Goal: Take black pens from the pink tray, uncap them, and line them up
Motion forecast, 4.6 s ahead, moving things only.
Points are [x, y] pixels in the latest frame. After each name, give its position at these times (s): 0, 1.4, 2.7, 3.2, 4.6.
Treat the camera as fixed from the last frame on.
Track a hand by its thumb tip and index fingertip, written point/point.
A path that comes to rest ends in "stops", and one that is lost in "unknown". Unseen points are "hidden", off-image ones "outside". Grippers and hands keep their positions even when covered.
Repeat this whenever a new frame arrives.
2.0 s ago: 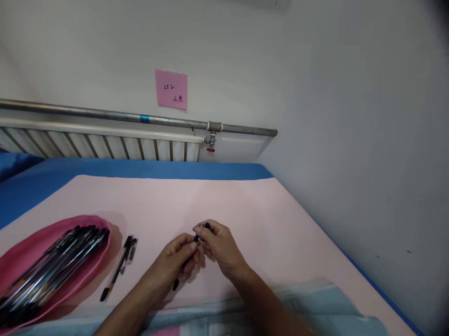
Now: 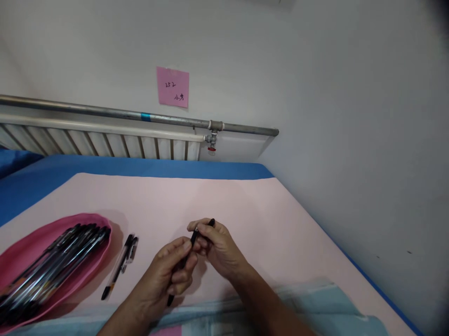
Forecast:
black pen with clear barrel: [182, 267] [180, 272] [175, 266] [176, 268] [142, 267]
clear and black pen cap: [210, 223] [210, 227] [199, 246] [214, 226] [180, 230]
thin ink refill: hidden hidden [194, 229] [195, 231] [157, 266]
left hand: [192, 241]/[195, 250] [190, 243]/[192, 251] [187, 241]/[189, 250] [190, 243]/[186, 253] [158, 240]/[155, 246]
right hand: [197, 224]/[192, 227] [196, 226]/[196, 228] [195, 248]/[199, 250] [197, 229]/[200, 231] [170, 236]/[168, 238]

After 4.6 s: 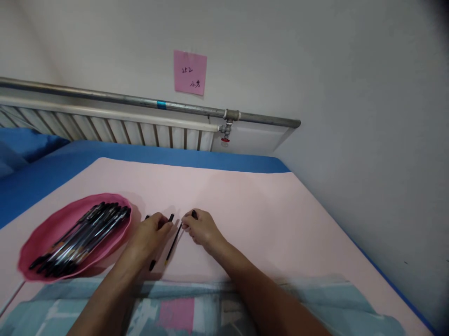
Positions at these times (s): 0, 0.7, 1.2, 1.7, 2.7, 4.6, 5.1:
black pen with clear barrel: [161, 243] [138, 239] stops
clear and black pen cap: [194, 215] [178, 242] [170, 236] [165, 246] [190, 232] [155, 235] [155, 235]
thin ink refill: [173, 245] [167, 246] [159, 245] [146, 245] [146, 245] hidden hidden
left hand: [174, 222]/[171, 227] [147, 207]/[146, 210] [142, 205]/[143, 209] [139, 203]/[139, 209] [142, 206]/[145, 211] [84, 204]/[89, 202] [101, 221]/[101, 227]
right hand: [185, 220]/[183, 221] [172, 248]/[175, 246] [163, 241]/[167, 240] [155, 252]/[161, 248] [190, 235]/[188, 239] [167, 235]/[163, 240] [170, 238]/[166, 243]

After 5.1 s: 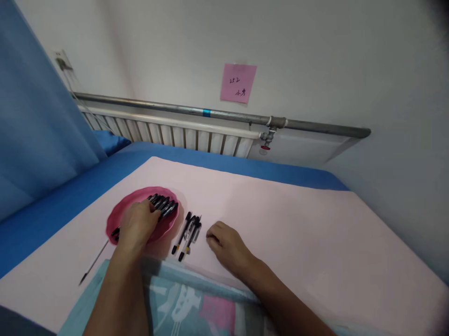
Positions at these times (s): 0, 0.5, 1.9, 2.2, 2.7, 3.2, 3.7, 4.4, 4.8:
black pen with clear barrel: hidden [194, 215] [221, 239] [220, 232] [221, 238] stops
clear and black pen cap: hidden [206, 191] [242, 220] hidden hidden hidden [248, 226] hidden hidden
left hand: [159, 210]/[157, 214] [202, 203]/[199, 212] [233, 219]/[231, 229] [236, 223]/[228, 233] [234, 218]/[231, 228] stops
right hand: [211, 238]/[208, 242] [224, 212]/[216, 216] [237, 205]/[233, 205] [232, 209]/[236, 213] [236, 207]/[237, 210] stops

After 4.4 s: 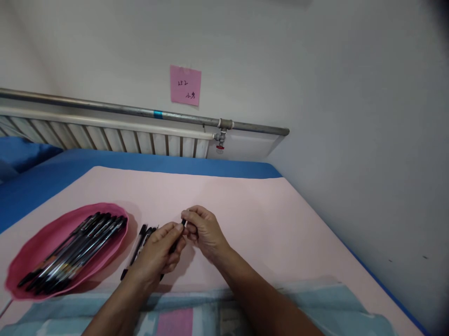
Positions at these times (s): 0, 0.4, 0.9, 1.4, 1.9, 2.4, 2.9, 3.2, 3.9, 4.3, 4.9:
black pen with clear barrel: [173, 248] [172, 248] [174, 251] [168, 249] [168, 257] [148, 251] [160, 261] [149, 259] stops
clear and black pen cap: hidden hidden [204, 214] [198, 225] [219, 206] hidden hidden hidden [175, 245] [173, 245] [172, 247]
thin ink refill: hidden hidden [192, 215] [185, 215] [201, 214] [181, 250] [168, 258] [167, 260] [158, 256] stops
left hand: [183, 222]/[184, 233] [181, 222]/[184, 232] [184, 226]/[187, 238] [180, 223]/[182, 234] [184, 230]/[183, 242] [166, 226]/[163, 239] [165, 233]/[163, 243] [152, 226]/[150, 236] [149, 226]/[149, 235] stops
right hand: [184, 212]/[186, 215] [185, 210]/[187, 215] [200, 200]/[200, 202] [189, 214]/[190, 214] [214, 197]/[215, 201] [185, 223]/[188, 225] [174, 230]/[176, 233] [174, 236]/[174, 239] [166, 247]/[161, 251] [163, 248]/[157, 250] [162, 250]/[155, 251]

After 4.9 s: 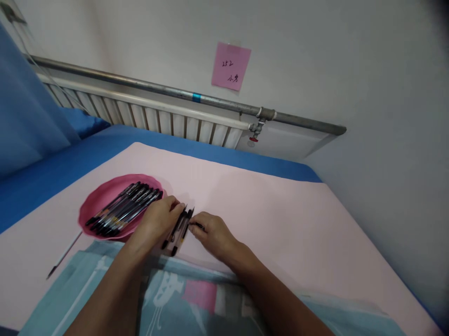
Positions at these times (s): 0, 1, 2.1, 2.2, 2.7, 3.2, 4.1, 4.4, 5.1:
clear and black pen cap: [200, 227] [201, 225] [196, 226] [197, 226] [194, 226] [194, 229] [194, 229] [192, 231] [189, 229]
small metal pen tip: hidden [187, 257] [187, 257] [187, 257] [187, 257] [187, 257] [187, 257] [187, 257] [182, 249]
left hand: [183, 203]/[182, 210] [184, 203]/[182, 212] [177, 236]/[176, 240] [180, 231]/[176, 236] [184, 203]/[192, 199] [185, 208]/[191, 208] stops
right hand: [192, 227]/[185, 226] [204, 230]/[200, 228] [205, 233]/[201, 232] [203, 232]/[200, 231] [199, 227]/[197, 229] [202, 217]/[193, 209] [197, 221]/[191, 211] [196, 231]/[191, 223] [186, 253]/[194, 247]

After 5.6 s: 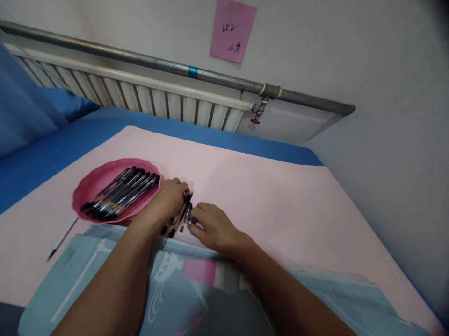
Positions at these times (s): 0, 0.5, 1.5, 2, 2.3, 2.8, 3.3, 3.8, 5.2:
black pen with clear barrel: hidden hidden hidden hidden hidden hidden hidden [153, 180] [204, 201]
clear and black pen cap: hidden hidden hidden hidden hidden hidden hidden [164, 156] [237, 190]
left hand: [182, 193]/[188, 192] [182, 191]/[188, 192] [185, 188]/[191, 188] [164, 171]/[172, 169] [138, 176]/[143, 174] [147, 186]/[147, 190] unknown
right hand: [191, 225]/[193, 224] [193, 221]/[191, 222] [186, 225]/[192, 223] [189, 223]/[193, 225] [199, 218]/[192, 219] [199, 218]/[195, 219] [200, 216]/[195, 218] [206, 200]/[203, 201] [217, 184]/[222, 188]

